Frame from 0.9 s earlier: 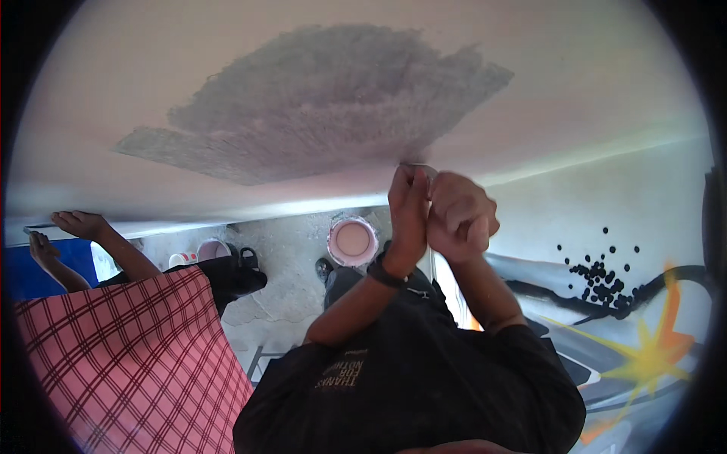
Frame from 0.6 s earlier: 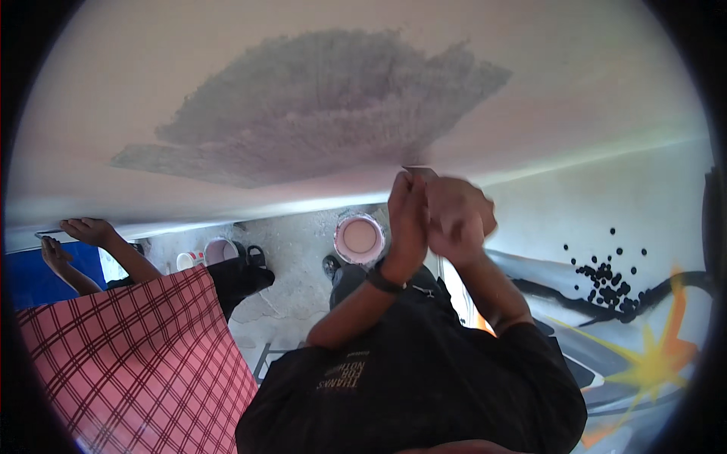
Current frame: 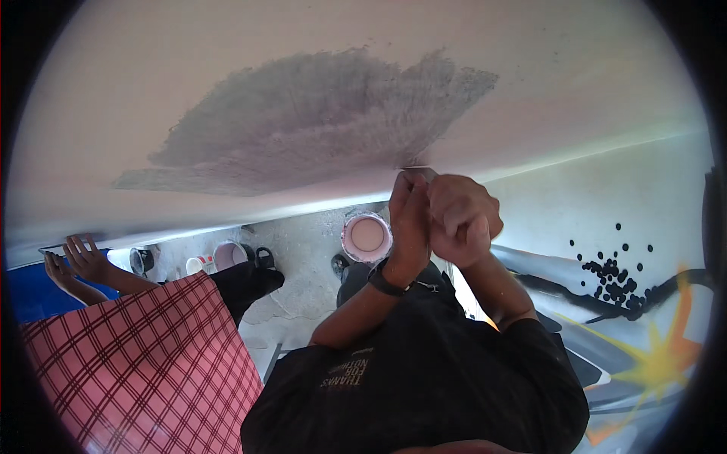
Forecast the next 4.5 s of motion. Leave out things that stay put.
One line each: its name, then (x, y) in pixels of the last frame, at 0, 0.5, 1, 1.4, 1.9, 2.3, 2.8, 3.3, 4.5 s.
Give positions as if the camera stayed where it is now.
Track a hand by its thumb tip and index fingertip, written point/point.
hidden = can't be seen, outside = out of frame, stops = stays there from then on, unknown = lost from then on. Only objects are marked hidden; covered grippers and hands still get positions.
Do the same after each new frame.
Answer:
metal scraper with wooden handle: (429, 182) (441, 183) (440, 179) (439, 181) (435, 181) (426, 179) (403, 179) (382, 176) (401, 182)
left hand: (423, 177)/(426, 191) (430, 187)/(438, 190) (430, 176)/(434, 190) (432, 194)/(431, 177) (433, 187)/(433, 186) (422, 173)/(426, 188) (399, 178)/(401, 194) (384, 175)/(384, 190) (400, 200)/(398, 174)
right hand: (478, 222)/(456, 230) (474, 227)/(456, 231) (463, 224)/(459, 234) (478, 238)/(455, 241) (476, 230)/(454, 234) (474, 229)/(448, 234) (444, 230)/(423, 236) (411, 229)/(399, 233) (416, 230)/(408, 235)

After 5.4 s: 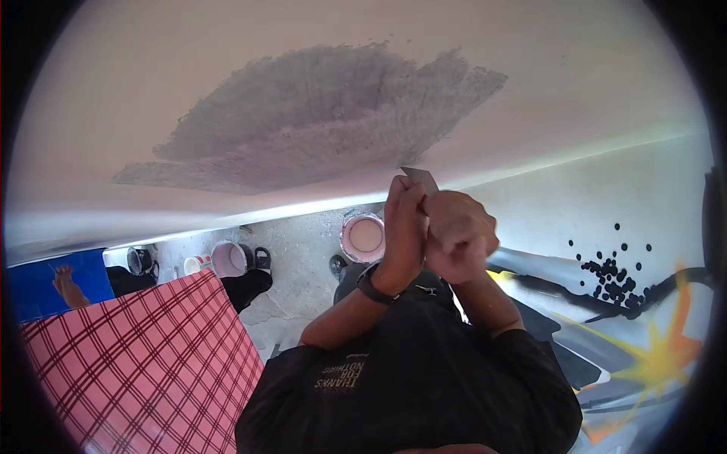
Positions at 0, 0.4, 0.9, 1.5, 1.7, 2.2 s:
metal scraper with wooden handle: (429, 191) (430, 205) (469, 203) (454, 178) (431, 183) (417, 182)
left hand: (420, 190)/(424, 197) (398, 198)/(404, 197) (406, 214)/(404, 205) (340, 226)/(354, 229) (343, 222)/(358, 225) (356, 217)/(370, 223)
right hand: (480, 237)/(452, 244) (478, 211)/(470, 213) (482, 219)/(482, 209) (473, 194)/(474, 183) (465, 197)/(465, 187) (445, 203)/(445, 194)

